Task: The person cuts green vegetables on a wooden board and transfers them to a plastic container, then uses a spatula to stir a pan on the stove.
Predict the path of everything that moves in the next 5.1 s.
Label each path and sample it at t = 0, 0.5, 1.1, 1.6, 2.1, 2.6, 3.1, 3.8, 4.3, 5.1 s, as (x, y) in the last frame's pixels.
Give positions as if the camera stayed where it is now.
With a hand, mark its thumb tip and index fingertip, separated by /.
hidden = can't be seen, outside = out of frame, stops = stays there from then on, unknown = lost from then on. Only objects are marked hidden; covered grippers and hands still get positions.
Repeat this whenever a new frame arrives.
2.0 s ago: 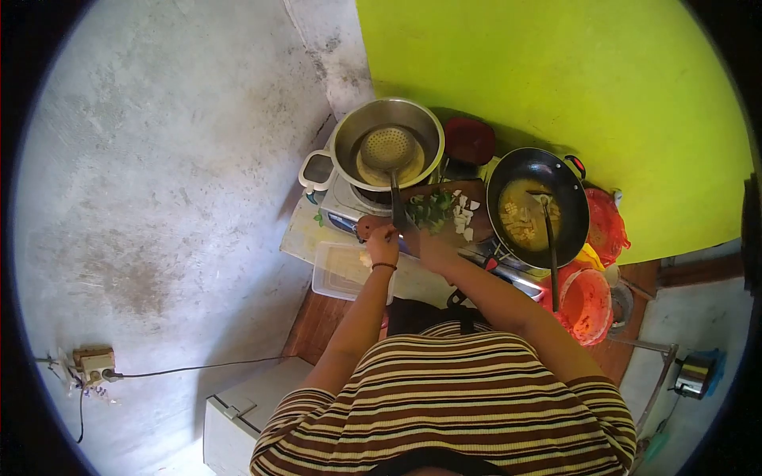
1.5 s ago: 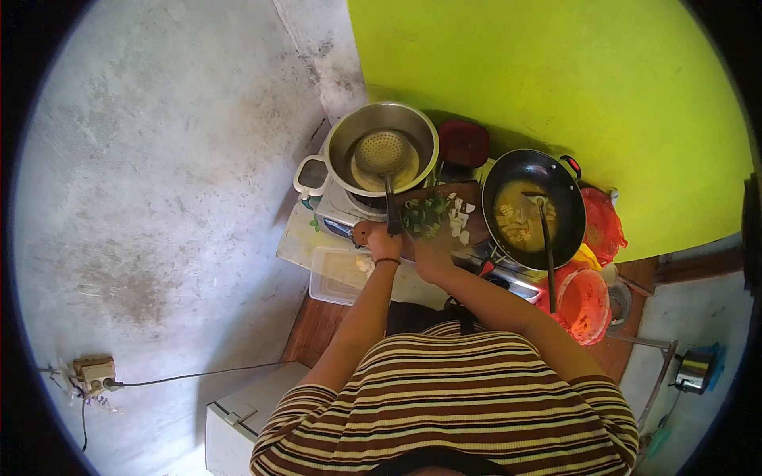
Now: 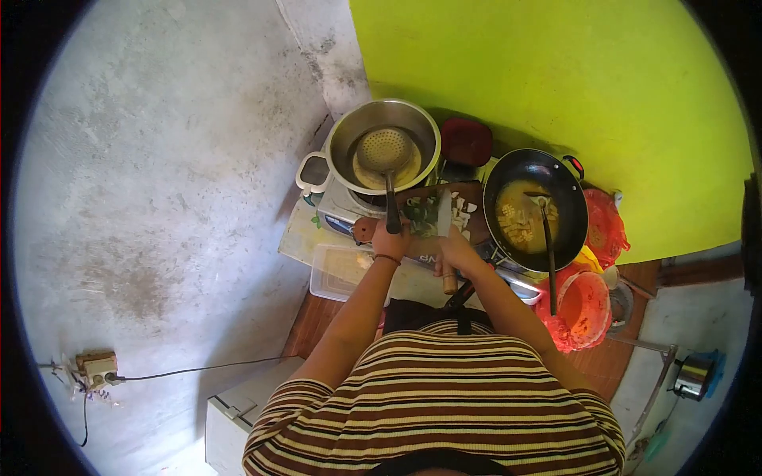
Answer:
kitchen knife with wooden handle: (445, 236) (458, 246) (433, 273) (373, 284) (388, 287) (450, 289) (463, 297) stops
metal spatula with black handle: (549, 244) (549, 244) (549, 244) (549, 244) (549, 244) (549, 244) (549, 244) (550, 241) (562, 253) (555, 263)
left hand: (404, 226)/(405, 220) (426, 233)/(428, 225) (409, 297)/(401, 288) (344, 291)/(339, 285) (380, 291)/(383, 288) (411, 289)/(414, 287) (438, 277)/(437, 269) (482, 299)/(492, 270) (485, 295)/(496, 266) (481, 290)/(492, 264)
right hand: (438, 239)/(441, 235) (452, 251)/(452, 245) (426, 280)/(424, 268) (373, 301)/(370, 279) (392, 299)/(392, 280) (449, 291)/(449, 280) (470, 325)/(475, 314) (554, 291)/(563, 272) (569, 287)/(570, 274) (567, 303)/(572, 287)

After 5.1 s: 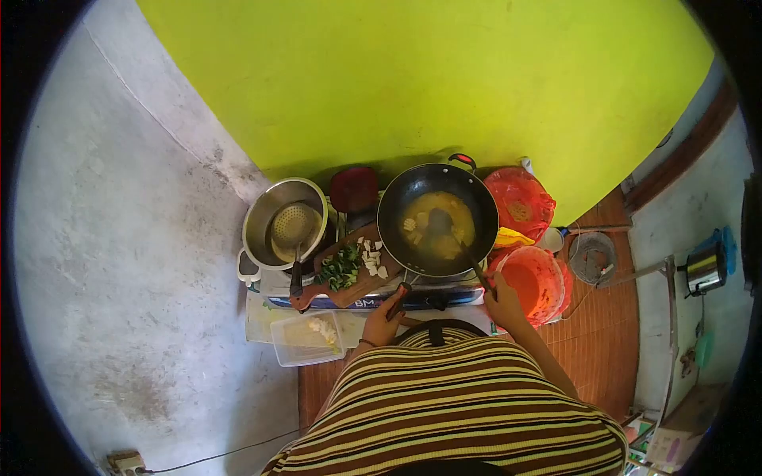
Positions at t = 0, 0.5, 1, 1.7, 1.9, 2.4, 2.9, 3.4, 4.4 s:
metal spatula with black handle: (470, 259) (471, 249) (482, 245) (453, 257) (447, 259) (479, 238) (476, 231) (457, 243) (452, 258)
right hand: (490, 291)/(489, 274) (484, 268)/(481, 259) (494, 278)/(497, 267) (477, 289)/(471, 275) (475, 289)/(468, 275) (488, 261)/(488, 250) (486, 259)/(486, 245) (476, 264)/(471, 255) (477, 278)/(469, 268)

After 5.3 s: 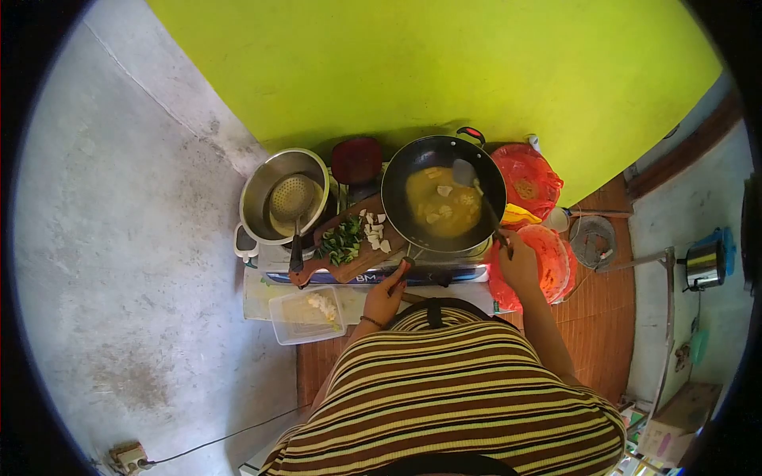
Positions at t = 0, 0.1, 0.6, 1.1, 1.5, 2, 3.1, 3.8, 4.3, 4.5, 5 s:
metal spatula with black handle: (491, 212) (495, 215) (469, 256) (490, 202) (489, 200) (460, 215) (483, 217) (461, 235) (473, 203) (459, 208) (501, 239)
right hand: (503, 248)/(503, 233) (510, 249)/(509, 234) (489, 267)/(480, 256) (505, 239)/(505, 223) (498, 233)/(500, 219) (485, 248)/(481, 234) (499, 254)/(500, 237) (483, 263)/(479, 253) (488, 238)/(487, 216) (480, 245)/(476, 224) (538, 269)/(529, 254)

